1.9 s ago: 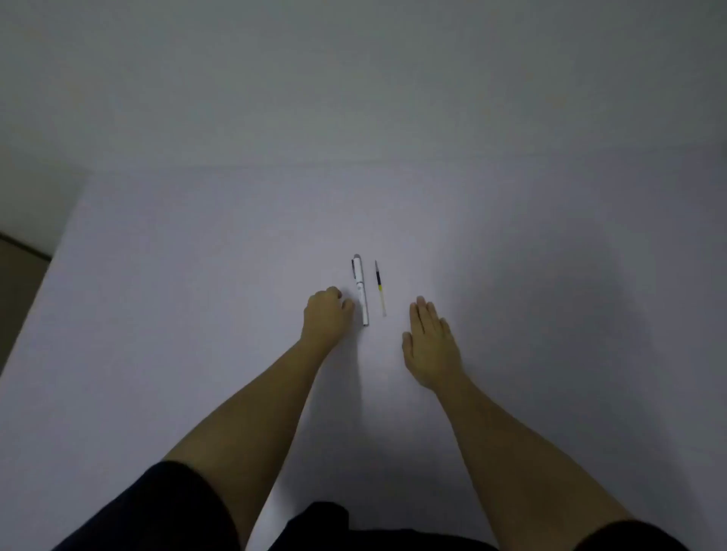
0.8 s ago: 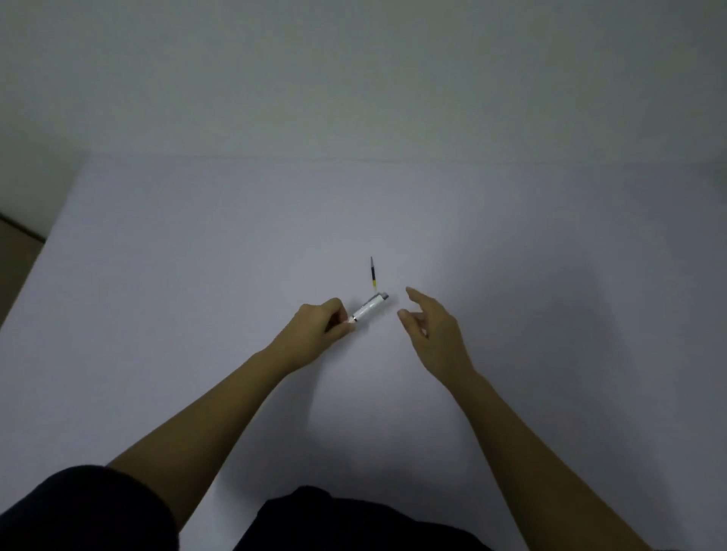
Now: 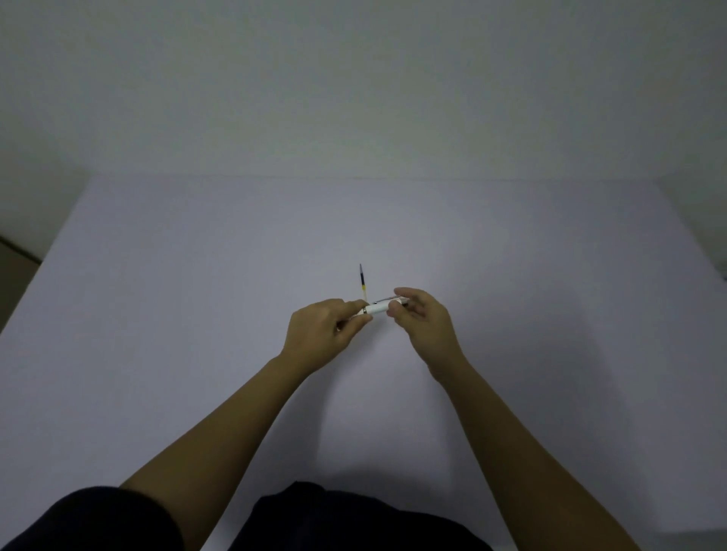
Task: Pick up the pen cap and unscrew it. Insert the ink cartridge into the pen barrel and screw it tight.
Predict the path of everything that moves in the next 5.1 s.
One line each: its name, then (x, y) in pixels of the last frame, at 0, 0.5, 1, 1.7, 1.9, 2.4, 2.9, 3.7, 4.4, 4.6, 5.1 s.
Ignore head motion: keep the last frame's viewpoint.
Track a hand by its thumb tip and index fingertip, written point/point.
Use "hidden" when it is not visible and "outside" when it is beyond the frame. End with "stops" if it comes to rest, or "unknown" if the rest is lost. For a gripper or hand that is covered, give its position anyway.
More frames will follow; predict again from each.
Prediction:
white pen barrel: (356, 314) (331, 301) (336, 295) (346, 288) (348, 284) (357, 286) (357, 284) (359, 283) (359, 274) stops
white pen cap with clip: (384, 306) (397, 324) stops
silver pen tip section: hidden (352, 292) (356, 283) (371, 287) (378, 284) (387, 286) (395, 282) (390, 281) (393, 271) (400, 260) (403, 260)
left hand: (367, 314)/(366, 305) (349, 293)/(338, 304) (353, 286)/(340, 300) (355, 294)/(350, 290) (359, 287)/(361, 288) (367, 290)/(366, 290) (366, 288)/(365, 282) (367, 287)/(361, 281) (369, 278)/(363, 275) (367, 271)/(361, 269) (367, 270)/(362, 269)
right hand: (393, 303)/(395, 295) (403, 314)/(403, 308) (396, 310)/(401, 303) (373, 282)/(377, 293) (376, 280)/(379, 287) (388, 281)/(386, 287) (380, 291)/(387, 284) (383, 272)/(388, 284) (389, 258)/(391, 271) (387, 257)/(390, 251) (387, 258)/(390, 255)

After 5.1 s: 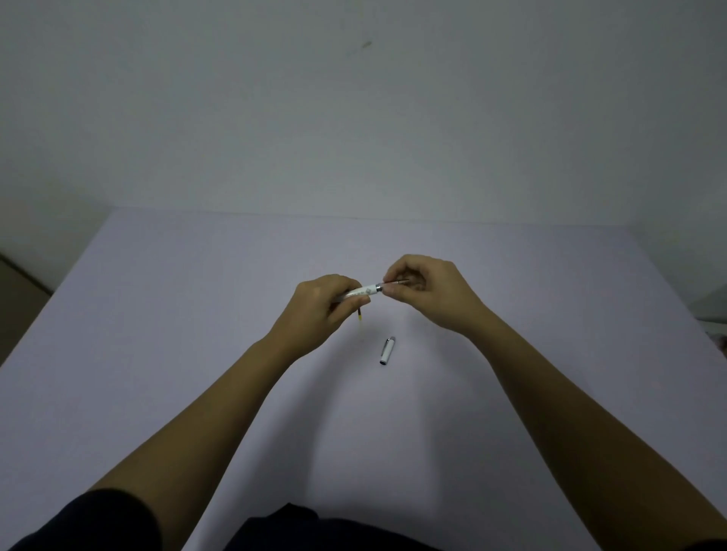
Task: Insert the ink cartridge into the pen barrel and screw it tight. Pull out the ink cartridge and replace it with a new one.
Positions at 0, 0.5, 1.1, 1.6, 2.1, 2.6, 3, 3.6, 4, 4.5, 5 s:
white pen barrel: (353, 293) (351, 289) (339, 289) (342, 291) (342, 288) (347, 293) (332, 287) (334, 280) (326, 276) (319, 276) (338, 284)
silver pen tip section: (394, 284) (399, 273) (427, 257) (398, 354) stops
white ink cartridge: hidden hidden (366, 273) (364, 274) (365, 271) (369, 268) (380, 300) (371, 316) stops
black and yellow ink cartridge: (360, 316) (360, 316) (360, 316) (360, 316) (360, 316) (360, 316) (360, 316) (360, 316) (356, 306) (356, 265) (381, 237)
left hand: (364, 294)/(359, 294) (363, 290)/(361, 288) (348, 287)/(353, 292) (354, 288)/(356, 294) (354, 283)/(356, 289) (357, 287)/(359, 297) (340, 281)/(338, 292) (341, 274)/(339, 284) (334, 270)/(332, 279) (327, 273)/(326, 282) (348, 281)/(351, 286)
right hand: (381, 284)/(384, 281) (385, 277)/(388, 260) (423, 259)/(424, 250) (395, 350)/(404, 350) (399, 324)/(401, 328) (380, 258)/(377, 253) (379, 285)/(384, 287) (369, 301)/(377, 301) (358, 304)/(364, 300) (362, 261)/(366, 258) (392, 229)/(397, 226)

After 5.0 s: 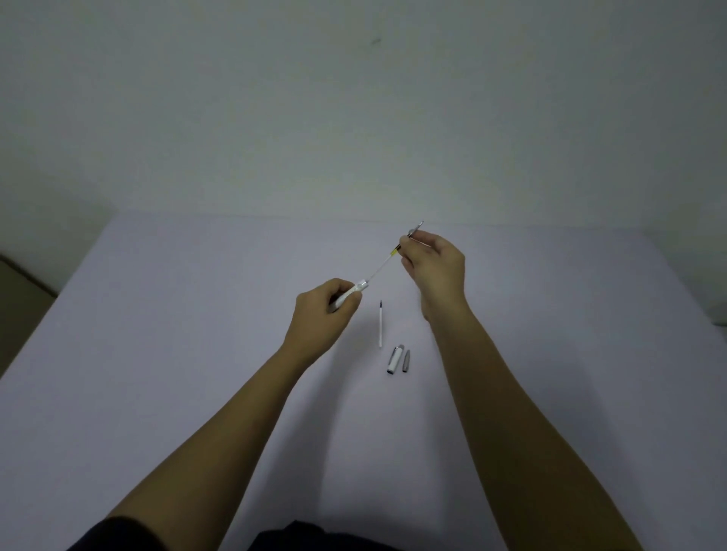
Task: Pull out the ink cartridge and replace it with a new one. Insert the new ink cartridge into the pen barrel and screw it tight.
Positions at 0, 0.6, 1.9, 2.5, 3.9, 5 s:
silver pen tip section: (407, 360) (407, 360) (409, 363) (421, 281) (402, 296) (394, 297)
black and yellow ink cartridge: (394, 251) (371, 269) (366, 271) (376, 293) (379, 299) hidden
right hand: (403, 239)/(409, 235) (394, 246)/(390, 249) (411, 356)/(413, 359) (428, 280)/(426, 278) (400, 299)/(400, 293) (397, 285)/(396, 305)

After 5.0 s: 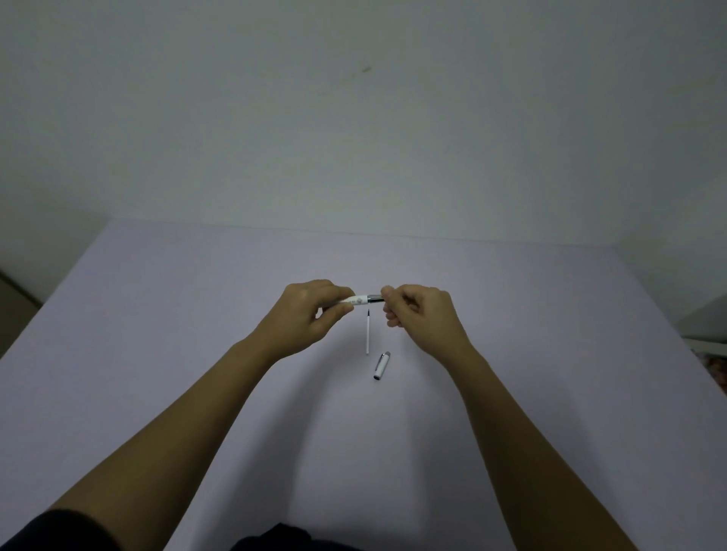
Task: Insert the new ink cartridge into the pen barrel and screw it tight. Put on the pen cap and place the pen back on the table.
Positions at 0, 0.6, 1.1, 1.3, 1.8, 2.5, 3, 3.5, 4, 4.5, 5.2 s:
white pen barrel: (346, 301) (347, 302) (349, 299) (350, 302) (354, 305) (353, 305) (356, 308) (335, 306) (338, 304) (330, 328) (338, 319)
white pen cap with clip: (382, 365) (382, 365) (382, 365) (382, 365) (382, 365) (382, 365) (382, 365) (382, 365) (380, 362) (390, 320) (373, 306)
silver pen tip section: (381, 298) (384, 295) (387, 290) (388, 293) (385, 301) (383, 302) (381, 305) (367, 297) (366, 297) (359, 319) hidden
left hand: (350, 303)/(355, 299) (350, 303)/(356, 301) (352, 298)/(357, 299) (351, 302)/(356, 302) (356, 308)/(358, 305) (356, 310)/(358, 305) (354, 314)/(355, 304) (335, 307)/(339, 306) (339, 304)/(342, 305) (333, 328)/(336, 329) (340, 317)/(341, 321)
right hand: (383, 288)/(382, 306) (382, 291)/(382, 289) (382, 296)/(381, 288) (382, 297)/(383, 285) (387, 300)/(385, 297) (387, 292)/(386, 298) (382, 299)/(378, 307) (409, 325)/(405, 329) (384, 353)/(388, 357) (397, 313)/(402, 308) (381, 303)/(376, 302)

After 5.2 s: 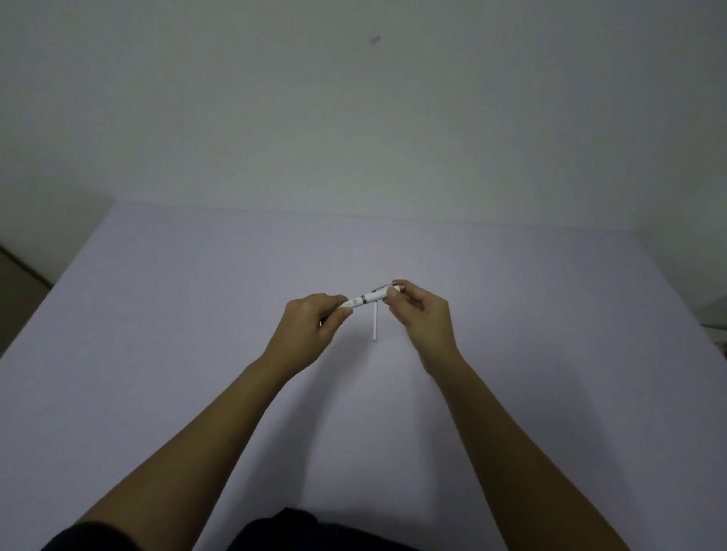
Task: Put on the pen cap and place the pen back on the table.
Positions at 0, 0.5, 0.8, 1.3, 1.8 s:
white pen barrel: (344, 306) (347, 315) (349, 321) (353, 320) (352, 315)
white pen cap with clip: (381, 293) (372, 297) (359, 301) (355, 297) (349, 296)
left hand: (347, 304)/(348, 308) (349, 314)/(342, 325) (350, 322)/(340, 338) (356, 321)/(351, 326) (356, 311)/(343, 314)
right hand: (389, 290)/(384, 288) (385, 287)/(387, 281) (393, 311)/(399, 301) (387, 336)/(397, 315) (387, 331)/(398, 311)

